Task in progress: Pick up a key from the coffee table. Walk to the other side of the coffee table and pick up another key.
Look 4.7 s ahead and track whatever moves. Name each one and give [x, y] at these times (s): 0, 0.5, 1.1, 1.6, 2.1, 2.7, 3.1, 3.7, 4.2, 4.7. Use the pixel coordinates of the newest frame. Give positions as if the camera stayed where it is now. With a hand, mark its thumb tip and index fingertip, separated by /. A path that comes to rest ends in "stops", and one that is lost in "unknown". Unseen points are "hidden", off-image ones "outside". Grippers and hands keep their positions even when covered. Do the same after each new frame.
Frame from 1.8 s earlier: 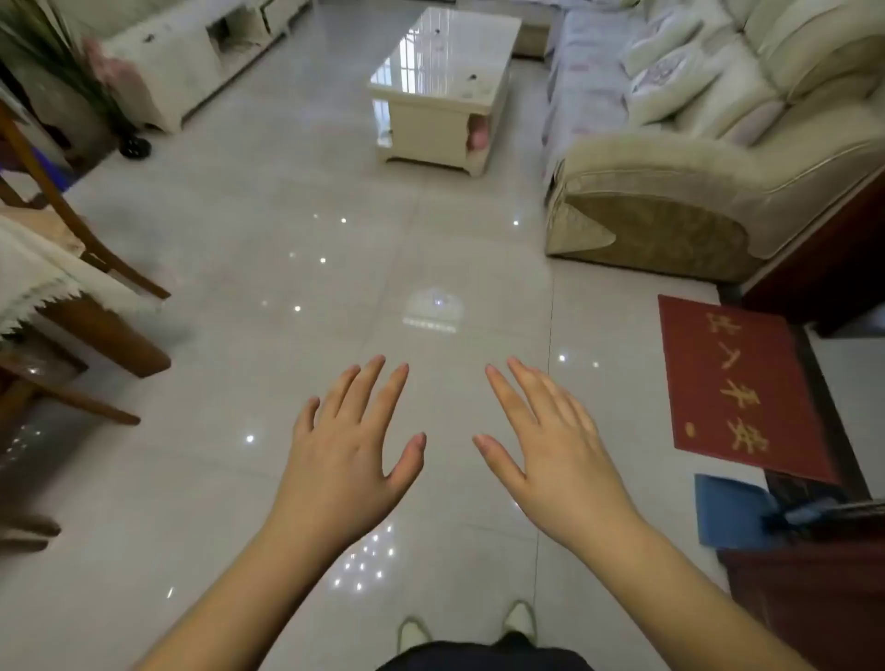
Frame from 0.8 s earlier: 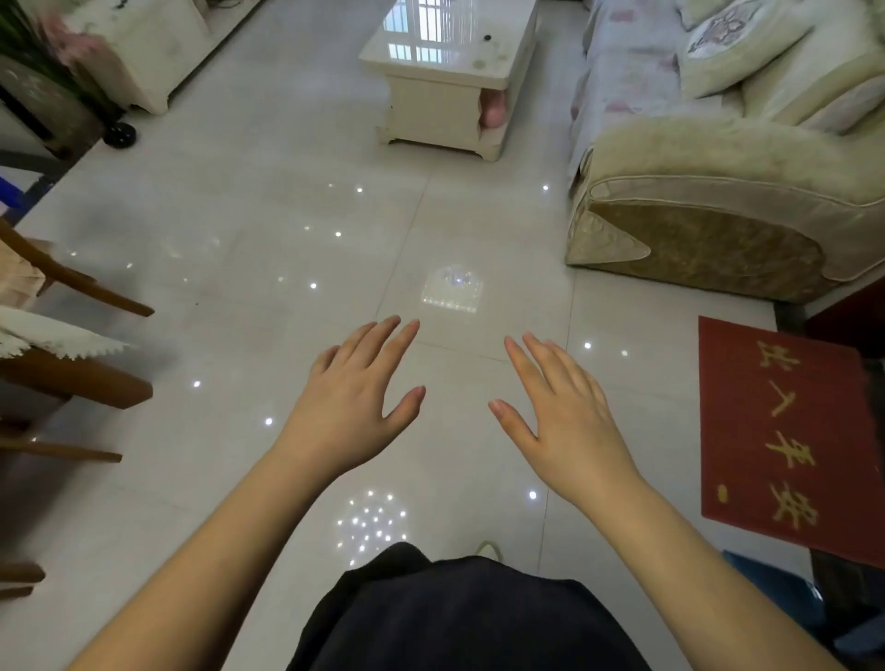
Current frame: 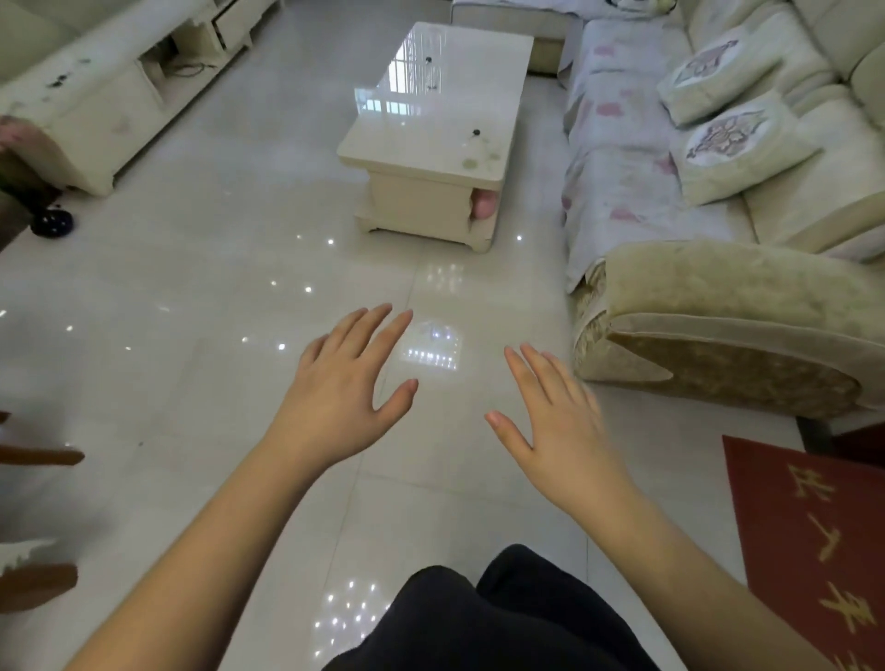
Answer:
black-headed key: [476, 133] [476, 133] [476, 133] [476, 133] [476, 133] [476, 133] [475, 131] [467, 120] [473, 9] outside
left hand: [412, 379]/[404, 312] [457, 191]/[448, 156] [441, 110]/[436, 82] [413, 33]/[414, 19] [441, 4]/outside [448, 40]/[446, 37] [443, 78]/[444, 76] [436, 71]/[434, 68] outside outside
right hand: [495, 410]/[511, 350] [498, 196]/[509, 170] [486, 103]/[495, 84] [462, 49]/[469, 29] [477, 28]/[483, 18] [476, 75]/[475, 79] [471, 124]/[480, 127] [464, 116]/[468, 117] [469, 5]/[468, 5] outside

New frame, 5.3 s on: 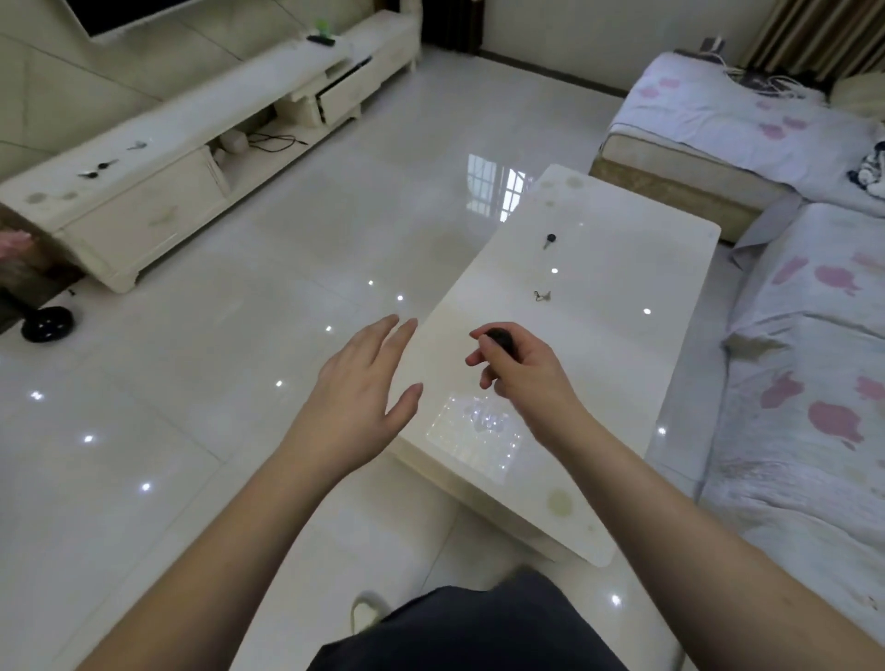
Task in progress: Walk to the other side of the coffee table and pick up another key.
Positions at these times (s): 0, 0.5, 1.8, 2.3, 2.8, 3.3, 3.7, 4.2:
black-headed key: [499, 342] [318, 356] [249, 145] [325, 126] [424, 118] [486, 116] [503, 121] [542, 166]
left hand: [415, 383]/[408, 322] [199, 389]/[184, 327] [196, 141]/[203, 115] [271, 97]/[287, 79] [390, 75]/[409, 61] [460, 82]/[484, 77] [501, 89]/[525, 92] [541, 133]/[564, 137]
right hand: [483, 340]/[469, 337] [297, 350]/[283, 357] [237, 139]/[232, 145] [316, 119]/[311, 123] [420, 108]/[414, 112] [487, 104]/[481, 108] [510, 107]/[506, 112] [551, 153]/[545, 157]

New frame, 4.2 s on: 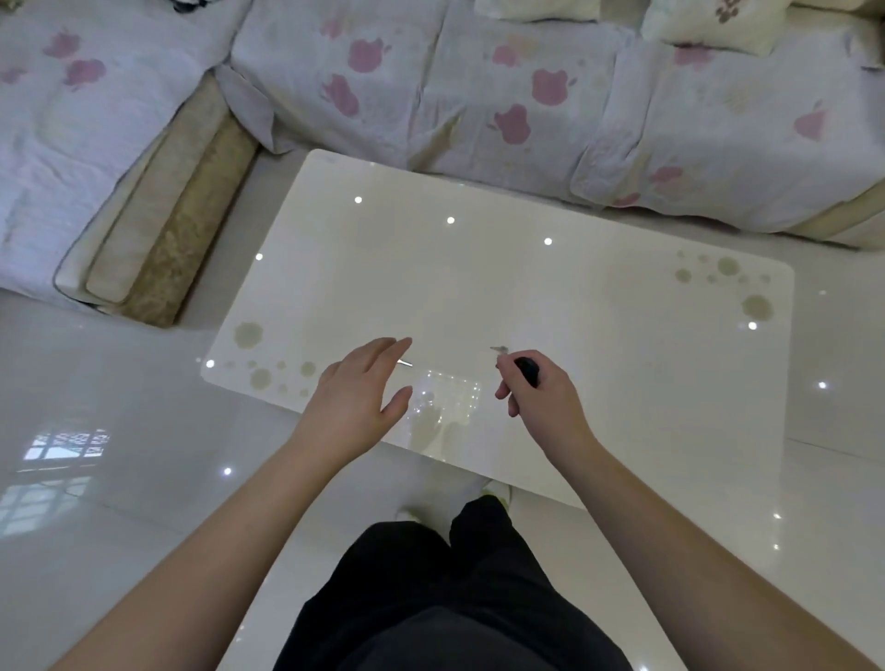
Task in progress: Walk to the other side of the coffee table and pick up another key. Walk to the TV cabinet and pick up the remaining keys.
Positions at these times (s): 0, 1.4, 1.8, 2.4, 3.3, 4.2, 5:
black-headed key: [527, 371] [515, 360] [507, 363] [524, 357] [439, 319] [373, 305] [140, 530]
black-headed key: [402, 362] [393, 361] [397, 359] [408, 350] [342, 326] [240, 341] outside
small silver key with cord: [499, 350] [499, 350] [500, 355] [508, 356] hidden hidden [181, 562]
left hand: [404, 387]/[404, 340] [399, 363]/[385, 358] [402, 361]/[390, 355] [415, 354]/[415, 349] [354, 325]/[358, 328] [259, 344]/[271, 335] outside/[60, 662]
right hand: [502, 358]/[499, 369] [498, 362]/[514, 358] [497, 366]/[508, 362] [516, 352]/[514, 349] [410, 323]/[408, 317] [340, 305]/[331, 319] [105, 560]/[107, 585]

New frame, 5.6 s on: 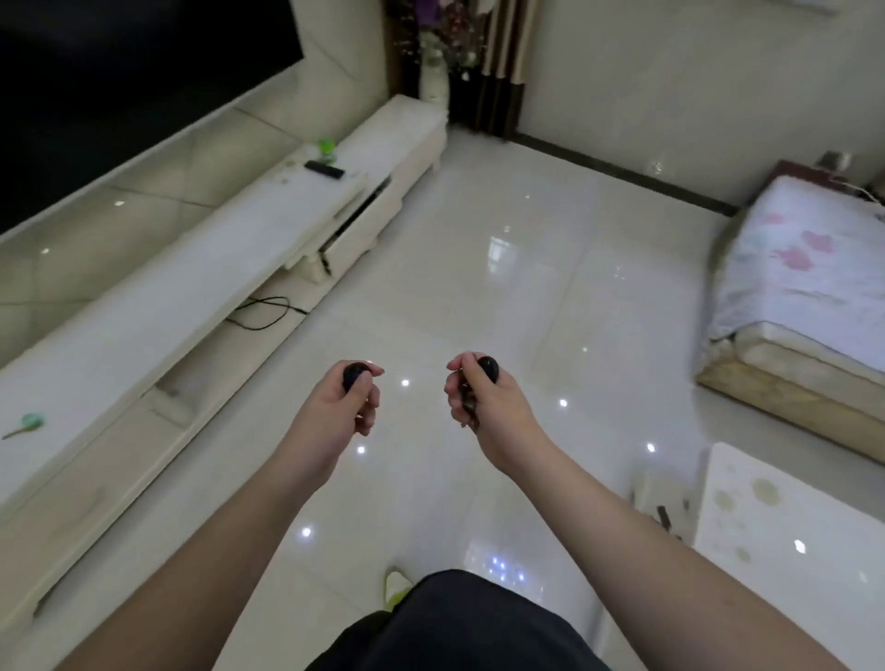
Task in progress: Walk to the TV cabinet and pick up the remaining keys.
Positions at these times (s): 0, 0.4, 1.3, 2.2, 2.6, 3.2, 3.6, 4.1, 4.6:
black-headed key: [487, 369] [304, 316] outside outside outside outside outside outside outside
black-headed key: [355, 375] [193, 350] outside outside outside outside outside outside outside
small silver key with cord: [467, 398] [297, 350] [8, 325] hidden hidden hidden hidden hidden hidden
left hand: [364, 375]/[381, 375] [205, 345]/[220, 340] outside outside outside outside outside outside outside
right hand: [464, 359]/[450, 373] [280, 313]/[270, 331] outside outside outside outside outside outside outside

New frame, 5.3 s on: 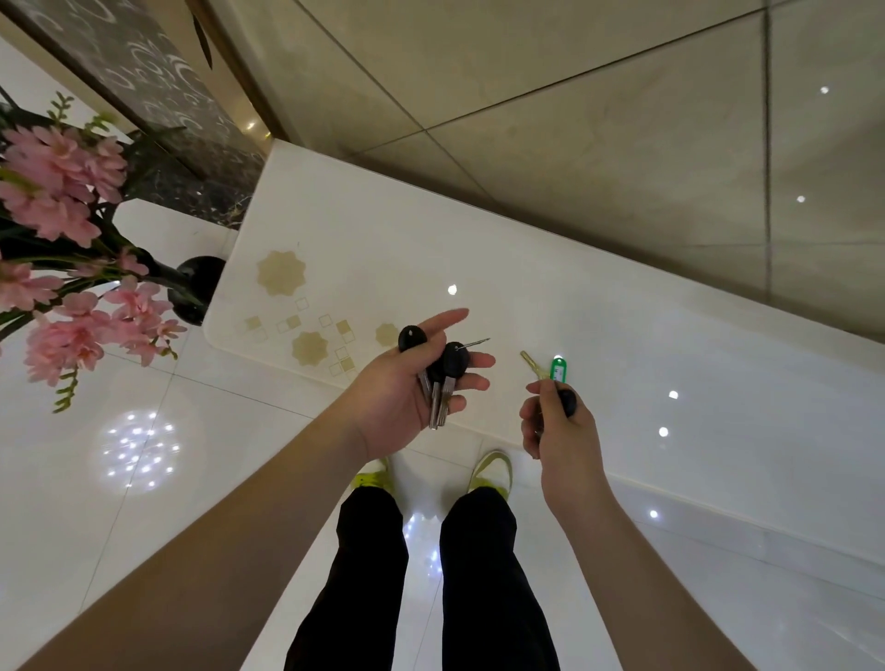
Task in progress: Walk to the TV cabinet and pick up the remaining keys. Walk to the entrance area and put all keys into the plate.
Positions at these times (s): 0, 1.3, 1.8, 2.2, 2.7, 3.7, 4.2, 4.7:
black-headed key: [566, 401] [558, 387] [575, 388] [579, 367] [616, 352] hidden hidden hidden
black-headed key: [413, 344] [470, 336] [477, 341] [469, 343] [437, 343] outside hidden hidden
pair of black-headed keys on a ring: [449, 368] [489, 344] [496, 350] [483, 335] hidden hidden hidden hidden
brass key with green tag: [550, 368] [540, 374] [573, 373] [561, 344] [574, 333] [727, 234] hidden hidden
left hand: [449, 334]/[473, 313] [486, 334]/[502, 298] [496, 332]/[513, 304] [512, 327]/[517, 324] [503, 319]/[489, 372] unknown
right hand: [544, 385]/[524, 391] [541, 382]/[558, 379] [555, 378]/[558, 403] [541, 353]/[560, 381] [557, 323]/[544, 366] unknown

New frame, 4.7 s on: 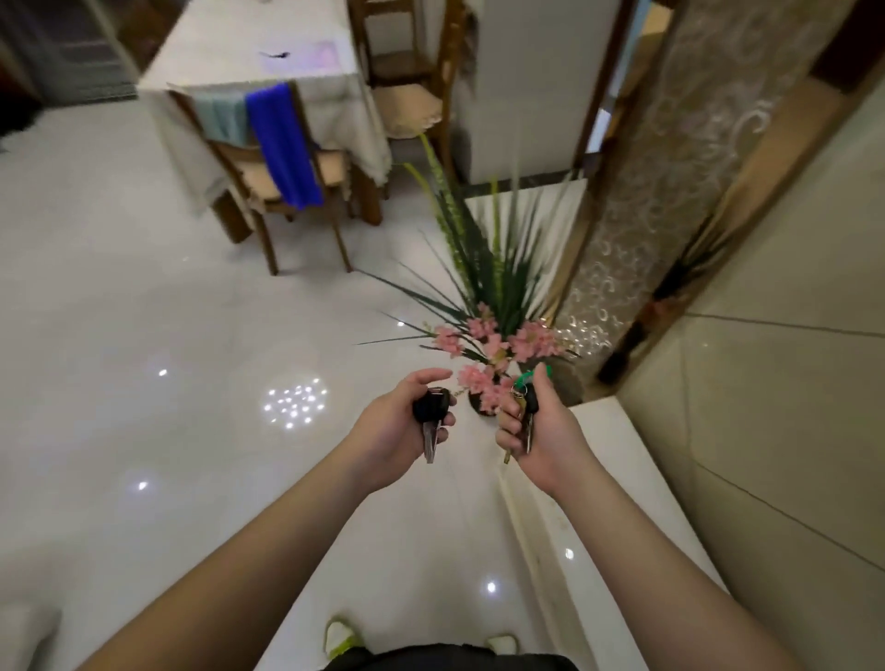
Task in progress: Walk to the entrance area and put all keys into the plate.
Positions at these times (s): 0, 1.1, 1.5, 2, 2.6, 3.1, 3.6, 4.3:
black-headed key: [530, 407] [104, 404] [38, 327] outside outside outside outside outside
black-headed key: [426, 412] outside outside outside outside outside outside outside
pair of black-headed keys on a ring: [436, 412] outside outside outside outside outside outside outside
brass key with green tag: [521, 394] [90, 400] [23, 325] outside outside outside outside outside
left hand: [426, 392]/[452, 379] outside outside outside outside outside outside outside
right hand: [534, 362]/[511, 392] [79, 375]/[74, 410] [10, 304]/[5, 334] outside outside outside outside outside

